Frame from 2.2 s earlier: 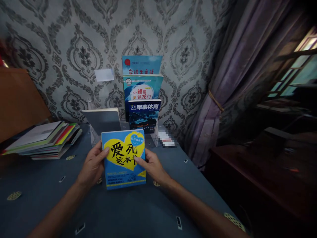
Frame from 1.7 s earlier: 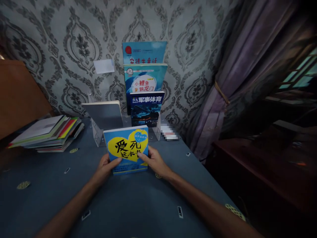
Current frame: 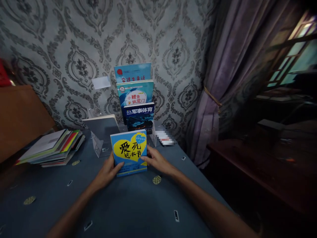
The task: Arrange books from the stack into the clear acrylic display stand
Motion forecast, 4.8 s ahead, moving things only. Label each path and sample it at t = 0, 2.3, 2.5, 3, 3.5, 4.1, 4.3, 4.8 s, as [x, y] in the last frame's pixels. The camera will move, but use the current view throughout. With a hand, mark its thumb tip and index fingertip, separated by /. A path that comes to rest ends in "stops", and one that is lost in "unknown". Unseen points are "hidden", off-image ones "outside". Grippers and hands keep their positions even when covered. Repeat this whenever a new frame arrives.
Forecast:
blue book with yellow heart: [130, 153] hidden [139, 113] [140, 114] [138, 119] stops

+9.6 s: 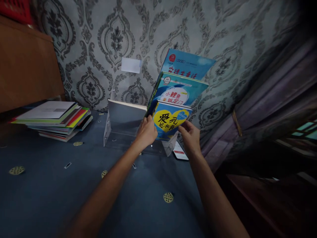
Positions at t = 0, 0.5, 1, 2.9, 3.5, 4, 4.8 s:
thin white booklet: [46, 110] [46, 110] [46, 110] [46, 110] [48, 109] [48, 111] [51, 125]
left hand: [153, 127]/[151, 116] [155, 127]/[153, 111] [208, 177]/[209, 171] [123, 201]/[129, 190] [70, 117]/[60, 113] [61, 124]/[61, 116] [57, 142]/[63, 140]
right hand: [177, 126]/[176, 119] [178, 125]/[180, 116] [186, 124]/[190, 118] [126, 166]/[120, 170] [120, 178]/[114, 181] stops

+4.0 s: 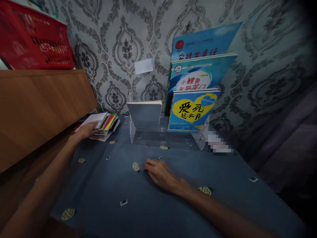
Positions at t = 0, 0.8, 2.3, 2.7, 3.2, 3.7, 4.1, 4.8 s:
thin white booklet: [92, 121] [94, 131] [143, 188] [149, 183] [147, 184] [147, 184] [143, 188] [141, 190]
left hand: [100, 129]/[99, 123] [100, 141]/[103, 140] [131, 216]/[147, 215] [112, 190]/[128, 184] [155, 176]/[158, 166] [133, 167]/[136, 159] [126, 163]/[136, 159] [124, 160]/[132, 149]
right hand: [149, 170]/[144, 173] [149, 170]/[144, 173] [144, 175]/[142, 158] [156, 183]/[158, 166] [161, 182]/[159, 168] [160, 182]/[158, 168] [138, 188]/[136, 172] [123, 183]/[119, 176]

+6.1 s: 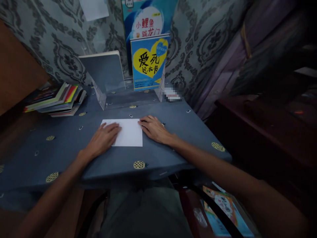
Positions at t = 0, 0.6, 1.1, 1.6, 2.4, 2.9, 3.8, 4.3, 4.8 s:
thin white booklet: [122, 133] [120, 132] [115, 146] [114, 145] [107, 118] [121, 134] [119, 138] [118, 137] [116, 137]
left hand: [116, 135]/[121, 130] [140, 145]/[141, 131] [125, 179]/[131, 142] [112, 156]/[121, 152] [111, 89]/[101, 99] [137, 113]/[134, 115] [103, 131]/[106, 125] [105, 128]/[108, 124] [105, 128]/[107, 124]
right hand: [141, 127]/[137, 125] [143, 126]/[137, 124] [139, 143]/[135, 138] [142, 154]/[134, 146] [132, 114]/[129, 122] [128, 135]/[129, 135] [99, 130]/[102, 121] [127, 122]/[122, 119] [136, 153]/[126, 152]

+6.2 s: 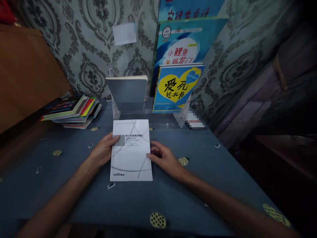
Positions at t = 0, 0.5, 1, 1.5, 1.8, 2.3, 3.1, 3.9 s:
thin white booklet: [131, 149] [132, 131] [128, 139] [130, 135] [129, 137] stops
grey notebook: [128, 94] [128, 94] [128, 94] [128, 94] [128, 94] [128, 91] [128, 94] [122, 87]
left hand: [122, 138]/[125, 133] [123, 135]/[124, 130] [128, 145]/[128, 142] [96, 115]/[108, 119] [115, 95]/[108, 86] [121, 92]/[117, 88] [123, 97]/[115, 96] [106, 69]/[106, 81]
right hand: [145, 155]/[143, 144] [148, 140]/[146, 144] [146, 146]/[145, 150] [147, 145]/[146, 150] [147, 145]/[147, 152] [147, 145]/[146, 151] [148, 145]/[149, 152] [148, 145]/[150, 152]

